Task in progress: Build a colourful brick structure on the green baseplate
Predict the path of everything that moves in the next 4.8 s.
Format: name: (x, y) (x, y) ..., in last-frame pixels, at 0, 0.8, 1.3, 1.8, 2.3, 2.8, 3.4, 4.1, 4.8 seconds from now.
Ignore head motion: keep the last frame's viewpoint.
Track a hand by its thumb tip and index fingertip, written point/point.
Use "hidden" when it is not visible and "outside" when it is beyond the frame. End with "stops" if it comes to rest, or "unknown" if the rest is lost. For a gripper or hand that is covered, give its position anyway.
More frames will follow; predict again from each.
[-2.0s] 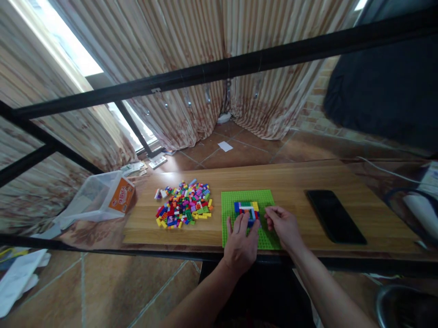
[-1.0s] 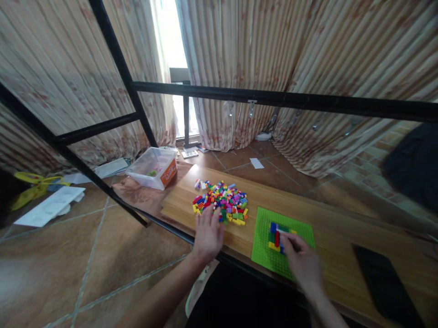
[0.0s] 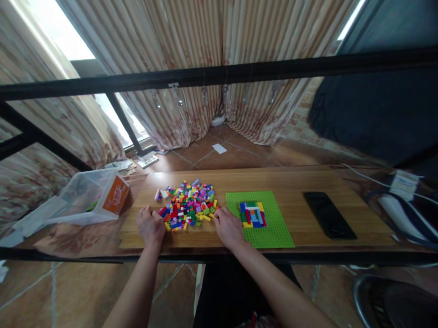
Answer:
light blue long brick: (195, 182) (195, 182) (195, 182) (195, 182) (195, 182) (195, 182) (197, 184) (204, 222) (236, 232)
dark green brick: (192, 217) (192, 217) (192, 217) (194, 215) (206, 218) (201, 229) stops
left hand: (154, 212)/(152, 207) (153, 211)/(155, 207) (153, 212)/(155, 208) (153, 213)/(155, 209) (153, 212)/(155, 208) (154, 212)/(155, 209) (154, 212)/(155, 208) (199, 220)/(204, 229) (202, 213)/(200, 227)
right hand: (216, 217)/(215, 219) (216, 220)/(213, 220) (195, 223)/(194, 216) (195, 217)/(194, 209) (205, 221)/(203, 212) (204, 188)/(199, 188) (199, 185)/(199, 185) (201, 227)/(203, 227) (241, 235)/(236, 233)

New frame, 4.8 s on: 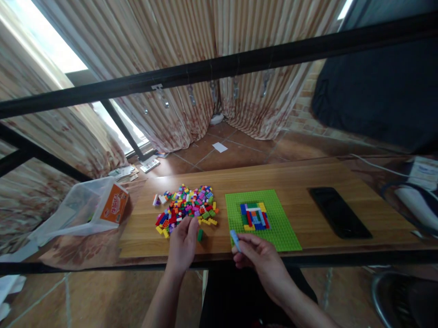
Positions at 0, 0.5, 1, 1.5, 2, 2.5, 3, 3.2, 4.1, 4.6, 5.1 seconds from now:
light blue long brick: (235, 239) (276, 218) (268, 218) (269, 219) (269, 220) (269, 221) hidden hidden hidden (265, 218) (265, 218)
dark green brick: (201, 235) (201, 235) (201, 235) (201, 235) (201, 235) (201, 235) (201, 235) (201, 235) (201, 238) (206, 235) (246, 215)
left hand: (198, 219)/(197, 234) (192, 214)/(188, 222) (198, 212)/(195, 214) (254, 235)/(254, 222) (248, 233)/(250, 219) (248, 233)/(249, 221) (249, 234)/(249, 221) (249, 234)/(250, 221) (204, 247)/(200, 238) (208, 241)/(208, 238) (245, 219)/(241, 216)
right hand: (239, 242)/(235, 238) (281, 221)/(277, 221) (270, 220)/(270, 223) (273, 215)/(270, 220) (269, 214)/(268, 220) (268, 214)/(269, 225) (256, 189)/(252, 188) (247, 194)/(243, 191) (248, 194)/(244, 190) (285, 202)/(280, 201) (284, 203)/(278, 203)

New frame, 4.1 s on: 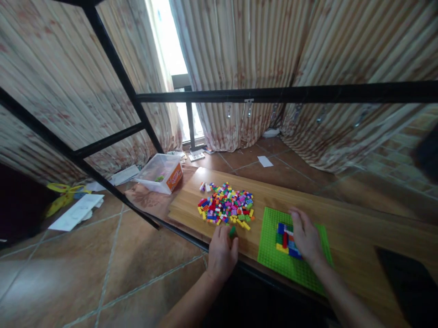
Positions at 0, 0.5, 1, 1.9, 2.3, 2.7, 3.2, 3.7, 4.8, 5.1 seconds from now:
dark green brick: (233, 231) (238, 232) (286, 233) (290, 231) hidden hidden hidden hidden hidden (278, 231)
left hand: (235, 240)/(234, 230) (240, 237)/(240, 234) (285, 235)/(281, 230) (290, 235)/(298, 236) (295, 237)/(298, 236) (295, 235)/(296, 235) (290, 234)/(291, 234) (286, 231)/(287, 234) (284, 237)/(288, 234) (273, 251)/(284, 234)
right hand: (295, 214)/(289, 209) (338, 243)/(329, 239) (335, 243)/(327, 240) (333, 243)/(325, 240) (334, 243)/(326, 240) (332, 243)/(326, 241) (333, 243)/(327, 241) (333, 243)/(326, 241) (326, 244)/(321, 243) (325, 242)/(319, 240)

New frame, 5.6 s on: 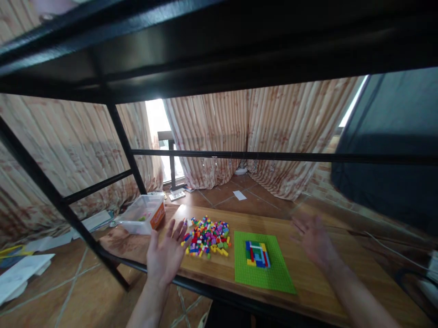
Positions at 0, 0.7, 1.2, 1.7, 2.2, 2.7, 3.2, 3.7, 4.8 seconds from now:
left hand: (159, 229)/(176, 221) (171, 268)/(199, 256) (199, 298)/(227, 293) (201, 294)/(210, 296) (218, 277)/(217, 274) (211, 262)/(213, 254) (211, 257)/(211, 261) (210, 257)/(211, 261) (207, 255)/(208, 259)
right hand: (318, 218)/(296, 213) (249, 255)/(226, 248) (263, 277)/(242, 273) (272, 296)/(266, 294) (254, 289)/(250, 288) (232, 259)/(227, 256) (224, 256)/(222, 255) (232, 244)/(228, 233) (228, 240)/(224, 239)

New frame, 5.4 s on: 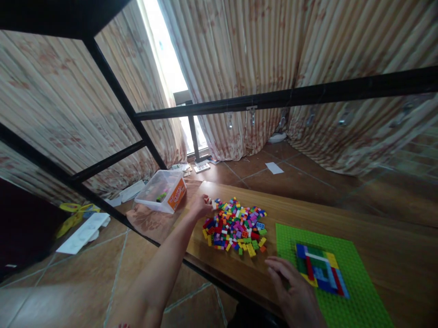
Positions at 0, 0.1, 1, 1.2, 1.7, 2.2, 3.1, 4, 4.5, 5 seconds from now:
white long brick: (209, 201) (212, 205) (268, 275) (272, 287) (264, 277) (251, 255) (237, 230) stops
small lilac brick: hidden hidden hidden hidden hidden (249, 226) (254, 263) (334, 280) (321, 270) (320, 270)
right hand: (271, 270)/(264, 264) (272, 274)/(264, 268) (272, 272)/(268, 269) (277, 278)/(270, 275) (273, 276)/(264, 276) (252, 228)/(247, 228) (256, 270)/(248, 255) (332, 281)/(324, 273) (319, 270)/(313, 261) (326, 276)/(321, 273)

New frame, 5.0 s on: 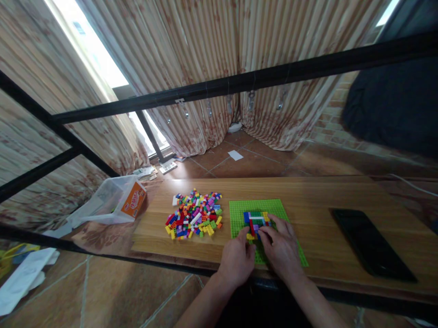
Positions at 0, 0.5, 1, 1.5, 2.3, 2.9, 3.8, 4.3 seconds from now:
left hand: (253, 247)/(250, 229) (251, 252)/(255, 228) (255, 245)/(256, 228) (250, 255)/(252, 229) (231, 260)/(228, 266) (216, 257)/(216, 262) (198, 221)/(202, 219) (198, 224)/(201, 223)
right hand: (261, 231)/(260, 231) (261, 229)/(259, 231) (261, 230)/(257, 232) (269, 248)/(265, 239) (238, 265)/(234, 263) (236, 259)/(235, 256) (238, 258)/(234, 258) (238, 258)/(234, 260)

